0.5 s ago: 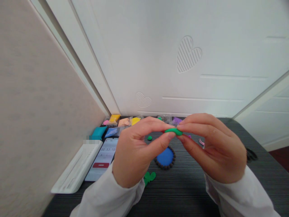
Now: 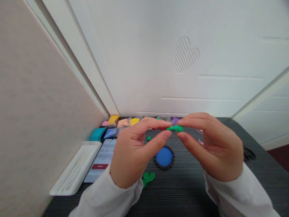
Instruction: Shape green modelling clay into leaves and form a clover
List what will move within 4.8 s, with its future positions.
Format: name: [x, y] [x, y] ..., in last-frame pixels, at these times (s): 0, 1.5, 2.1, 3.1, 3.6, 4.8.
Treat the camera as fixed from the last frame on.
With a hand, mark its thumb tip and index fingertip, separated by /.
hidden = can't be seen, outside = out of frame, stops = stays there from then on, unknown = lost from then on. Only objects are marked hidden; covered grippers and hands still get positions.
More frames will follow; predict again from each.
green clay oval leaf: [175, 128] [180, 128] [180, 130] [177, 129] [175, 135] [179, 134]
left hand: [168, 134]/[172, 125] [169, 138]/[176, 128] [172, 135]/[173, 129] [169, 135]/[178, 125] [166, 132]/[180, 129] [171, 135]/[187, 131]
right hand: [180, 138]/[179, 125] [181, 137]/[180, 125] [179, 137]/[175, 126] [176, 137]/[181, 123] [174, 139]/[180, 125] [176, 137]/[180, 117]

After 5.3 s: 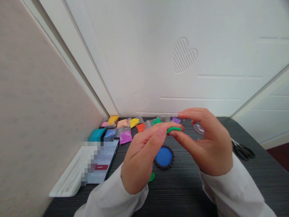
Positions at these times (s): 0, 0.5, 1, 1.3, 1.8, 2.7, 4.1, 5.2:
green clay oval leaf: [174, 129] [174, 130] [172, 128] [178, 131] [159, 186] [153, 190] [167, 188] hidden
green clay three-leaf clover: [152, 177] [152, 177] [152, 177] [152, 177] [152, 177] [152, 177] [136, 172] outside
left hand: [163, 130]/[183, 128] [169, 130]/[181, 127] [164, 124]/[174, 123] [157, 127]/[160, 116] [139, 176]/[142, 168] [143, 190]/[146, 181] [141, 189]/[147, 181] [161, 194]/[158, 183]
right hand: [175, 131]/[178, 117] [174, 134]/[175, 116] [177, 136]/[173, 121] [179, 139]/[179, 124] [160, 194]/[160, 184] [152, 196]/[153, 188] [170, 196]/[165, 185] [167, 194]/[169, 184]

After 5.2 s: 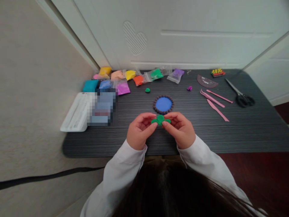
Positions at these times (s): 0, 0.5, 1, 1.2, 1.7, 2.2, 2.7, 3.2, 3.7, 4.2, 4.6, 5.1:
green clay three-leaf clover: [160, 121] [159, 116] [160, 115] [160, 115] [160, 116] [159, 116] [163, 118] [164, 117] [165, 116] stops
left hand: [157, 125]/[155, 117] [158, 120]/[154, 112] [161, 120]/[158, 114] [160, 119]/[159, 115] [162, 119]/[159, 116] [161, 120]/[158, 116] [162, 122]/[159, 116] [162, 122]/[158, 116] [163, 120]/[159, 114] [163, 119]/[158, 114] stops
right hand: [163, 125]/[165, 118] [167, 123]/[171, 116] [165, 122]/[163, 119] [165, 122]/[163, 120] [165, 123]/[163, 120] [167, 124]/[168, 116] [166, 123]/[168, 118] [165, 123]/[169, 118] [166, 121]/[170, 117] [166, 120]/[171, 116] stops

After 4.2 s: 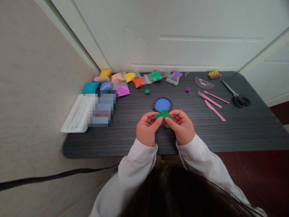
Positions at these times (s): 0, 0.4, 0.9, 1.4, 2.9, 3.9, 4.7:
green clay three-leaf clover: [164, 115] [165, 114] [163, 114] [163, 118] [159, 96] [157, 94] [158, 123]
left hand: [162, 119]/[157, 114] [161, 118]/[158, 113] [161, 118]/[156, 113] [164, 122]/[160, 113] [157, 95]/[155, 95] [154, 92]/[153, 94] [156, 122]/[155, 121]
right hand: [165, 119]/[170, 116] [168, 118]/[171, 115] [167, 118]/[170, 116] [167, 119]/[167, 117] [174, 116]/[172, 113] [171, 120]/[168, 115] [174, 124]/[172, 121]

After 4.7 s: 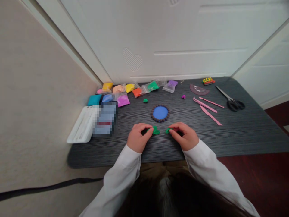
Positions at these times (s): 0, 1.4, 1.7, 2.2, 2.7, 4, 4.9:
green clay oval leaf: [168, 131] [163, 132] [163, 132] [163, 132] [163, 133] [154, 35] [150, 30]
green clay three-leaf clover: [155, 131] [155, 127] [156, 127] [154, 128] [141, 128] stops
left hand: [154, 130]/[153, 129] [155, 131]/[152, 126] [155, 132]/[152, 127] [155, 132]/[152, 125] [146, 133]/[143, 123] [140, 51]/[144, 21] [132, 52]/[137, 19]
right hand: [171, 131]/[169, 128] [166, 136]/[163, 131] [166, 136]/[163, 131] [166, 136]/[163, 131] [167, 136]/[163, 130] [161, 41]/[154, 19] [158, 37]/outside

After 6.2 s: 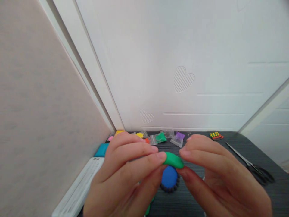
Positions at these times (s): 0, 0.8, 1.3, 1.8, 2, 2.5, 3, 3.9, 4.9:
green clay oval leaf: [173, 160] [177, 160] [179, 160] [176, 160] [178, 161] [174, 160] [175, 145] [160, 165] [177, 149]
left hand: [159, 170]/[165, 161] [163, 164]/[170, 157] [165, 165]/[174, 158] [168, 165]/[175, 157] [167, 165]/[176, 163] [169, 166]/[175, 154] [164, 156]/[171, 145] [98, 155]/[149, 122] [158, 156]/[186, 141]
right hand: [182, 168]/[182, 158] [185, 167]/[183, 159] [185, 166]/[183, 158] [185, 167]/[181, 161] [185, 168]/[182, 160] [184, 167]/[181, 159] [182, 155]/[180, 139] [165, 173]/[157, 163] [181, 151]/[183, 138]

